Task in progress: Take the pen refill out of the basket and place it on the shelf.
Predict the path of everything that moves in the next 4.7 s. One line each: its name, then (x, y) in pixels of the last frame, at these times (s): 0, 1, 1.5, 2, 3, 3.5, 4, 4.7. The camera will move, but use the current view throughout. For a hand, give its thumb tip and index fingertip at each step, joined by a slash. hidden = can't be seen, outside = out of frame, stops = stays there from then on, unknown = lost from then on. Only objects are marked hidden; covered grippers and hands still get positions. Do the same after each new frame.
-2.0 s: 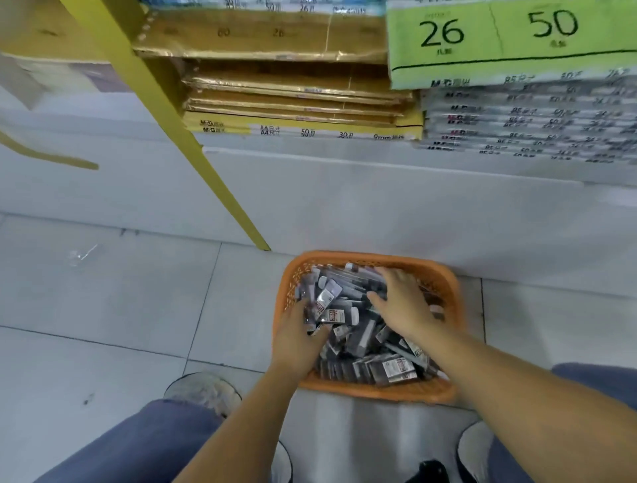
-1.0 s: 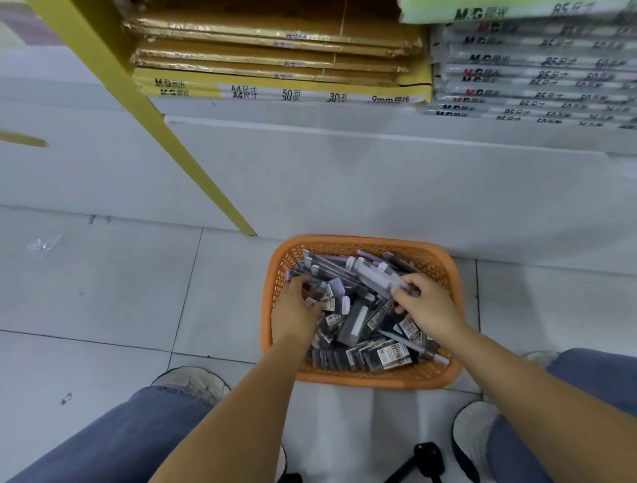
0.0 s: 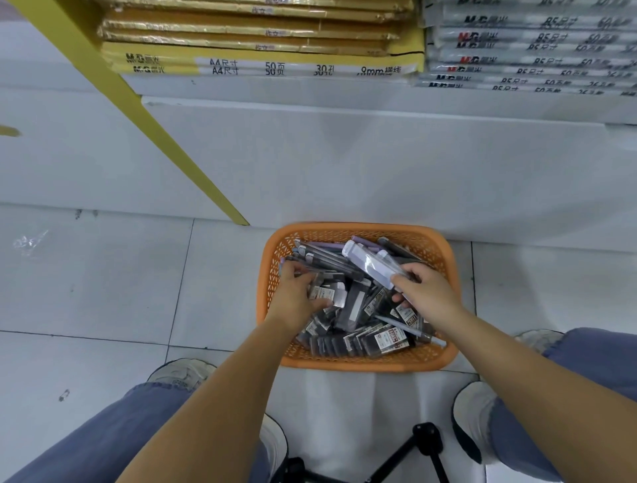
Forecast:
left hand: (330, 301)/(315, 274) (360, 223)/(349, 205) unknown
right hand: (393, 276)/(390, 273) (376, 278)/(370, 262) unknown

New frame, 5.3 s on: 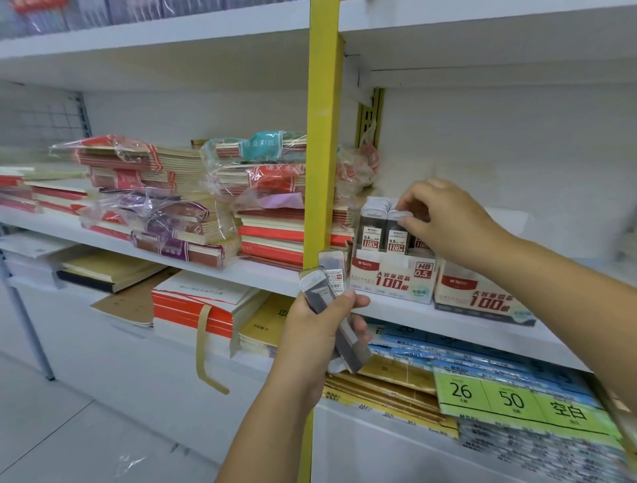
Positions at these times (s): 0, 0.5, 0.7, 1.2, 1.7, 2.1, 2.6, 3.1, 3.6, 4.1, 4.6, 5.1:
clear pencil lead refill case: (333, 277) (382, 297) (407, 303) (402, 349) (434, 202) (404, 219) (399, 233) stops
clear pencil lead refill case: (333, 319) (369, 345) (365, 348) (340, 334) (340, 323) (342, 313) (371, 325) (422, 340) (427, 304) (428, 230) (428, 243) (428, 243)
clear pencil lead refill case: hidden hidden hidden hidden hidden (321, 304) (342, 324) (366, 356) (356, 345) (349, 319) (365, 317) (418, 322)
left hand: (349, 289)/(361, 296) (391, 312)/(394, 295) (387, 321)/(397, 305) (366, 304)/(372, 317) (357, 313)/(362, 287) (345, 295)/(351, 278) (371, 309)/(374, 292) (410, 352)/(409, 331) (391, 330)/(387, 319) (357, 290)/(368, 288) (375, 306)/(387, 297) (395, 345)/(394, 328)
right hand: (397, 214)/(397, 205) (391, 282)/(380, 261) (426, 277)/(423, 260) (408, 348)/(404, 329) (435, 201)/(463, 159) (405, 218)/(413, 185) (412, 258)/(397, 239) (426, 317)/(422, 293) (442, 282)/(446, 270) (419, 210)/(427, 198) (430, 213)/(418, 203) (444, 301)/(443, 284)

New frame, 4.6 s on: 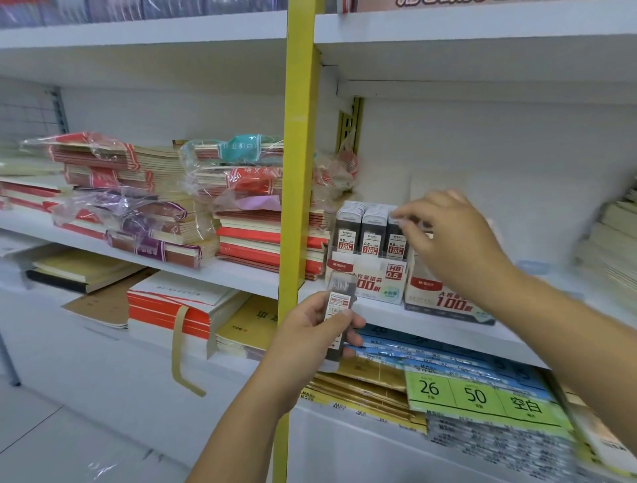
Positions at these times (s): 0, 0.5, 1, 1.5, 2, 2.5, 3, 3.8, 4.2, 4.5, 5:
clear pencil lead refill case: (337, 317) (387, 321) (381, 340) (410, 221) (397, 241) stops
left hand: (347, 305)/(358, 297) (365, 342)/(365, 327) (351, 306)/(362, 294) (367, 289)/(355, 245) (364, 292)/(353, 246) (364, 304)/(354, 255) outside outside outside outside outside
right hand: (399, 218)/(390, 207) (412, 301)/(410, 285) (376, 343)/(375, 311) (409, 216)/(426, 186) (394, 225)/(390, 213) (408, 215)/(406, 191) outside outside outside outside outside

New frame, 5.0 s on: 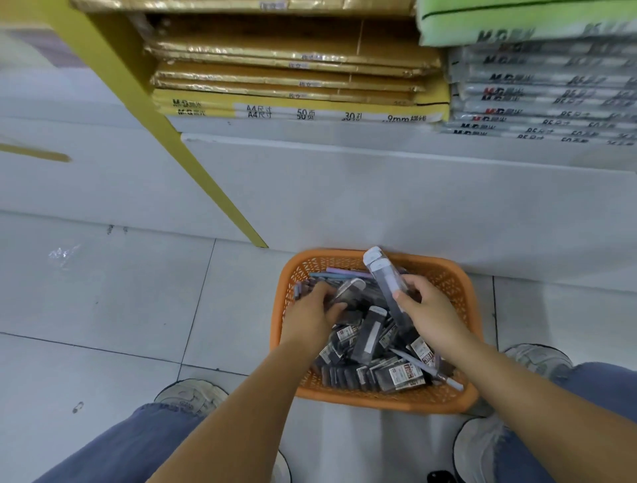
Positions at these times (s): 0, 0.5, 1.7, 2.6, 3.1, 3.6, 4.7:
clear pencil lead refill case: (389, 284) (371, 288) hidden hidden hidden hidden hidden
left hand: (343, 300)/(337, 299) (384, 283)/(375, 266) unknown
right hand: (396, 287)/(391, 274) (377, 288)/(376, 262) unknown

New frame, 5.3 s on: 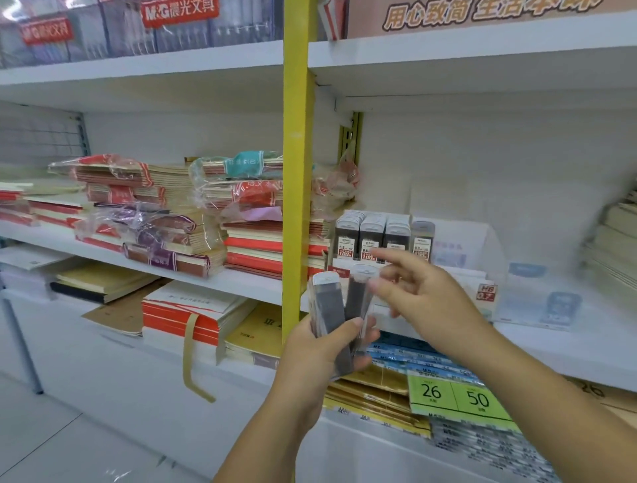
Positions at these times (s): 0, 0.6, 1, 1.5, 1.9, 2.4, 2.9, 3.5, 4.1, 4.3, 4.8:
clear pencil lead refill case: (359, 304) (381, 300) (405, 218) (395, 246) stops
clear pencil lead refill case: (331, 319) (337, 321) (328, 314) (328, 313) (360, 330) (378, 311) (364, 316) (338, 253) stops
clear pencil lead refill case: hidden hidden hidden hidden hidden (347, 323) (321, 316) (299, 298) (340, 330) (351, 316) (345, 322)
clear pencil lead refill case: hidden hidden hidden hidden hidden (333, 320) (310, 315) (285, 299) (320, 324) (323, 337) (285, 314)
left hand: (359, 320)/(348, 302) (364, 322)/(341, 298) (350, 309)/(347, 307) (349, 308)/(346, 307) (386, 338)/(377, 332) (366, 324)/(368, 317) (349, 323)/(339, 316) (306, 298)/(307, 286) (349, 320)/(358, 313) (339, 315)/(354, 319) (329, 319)/(321, 307)
right hand: (372, 275)/(366, 247) (393, 278)/(394, 264) (412, 201)/(413, 188) (404, 231)/(396, 217) (365, 301)/(361, 286) (395, 283)/(395, 271) (375, 288)/(375, 275) (336, 230)/(336, 221) (338, 293)/(327, 279) (363, 284)/(355, 276) (359, 334)/(342, 296)

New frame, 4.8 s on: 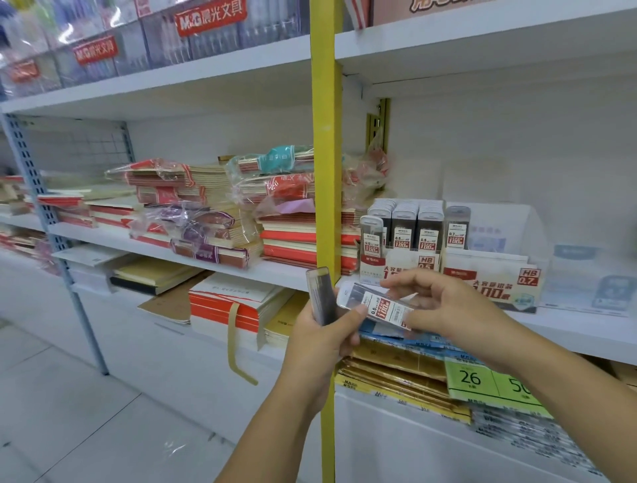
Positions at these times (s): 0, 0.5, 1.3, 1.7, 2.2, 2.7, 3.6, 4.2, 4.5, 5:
clear pencil lead refill case: (380, 308) (378, 224) (394, 224) (394, 218) (402, 226) (402, 226) hidden hidden hidden hidden
clear pencil lead refill case: (321, 301) (322, 283) (325, 283) (329, 284) (352, 291) (381, 307) (383, 205) (404, 232) (402, 231) hidden
left hand: (364, 305)/(356, 294) (324, 277)/(332, 274) (326, 276)/(331, 268) (330, 279)/(335, 272) (356, 288)/(365, 285) (368, 320)/(354, 288) (379, 286)/(353, 250) (376, 304)/(361, 267) (390, 470)/(388, 427) outside
right hand: (395, 319)/(377, 283) (384, 216)/(388, 188) (377, 218)/(375, 207) (374, 208)/(371, 202) (380, 245)/(370, 230) (412, 314)/(395, 283) (382, 202)/(391, 168) (399, 233)/(393, 206) (455, 415)/(442, 406) outside

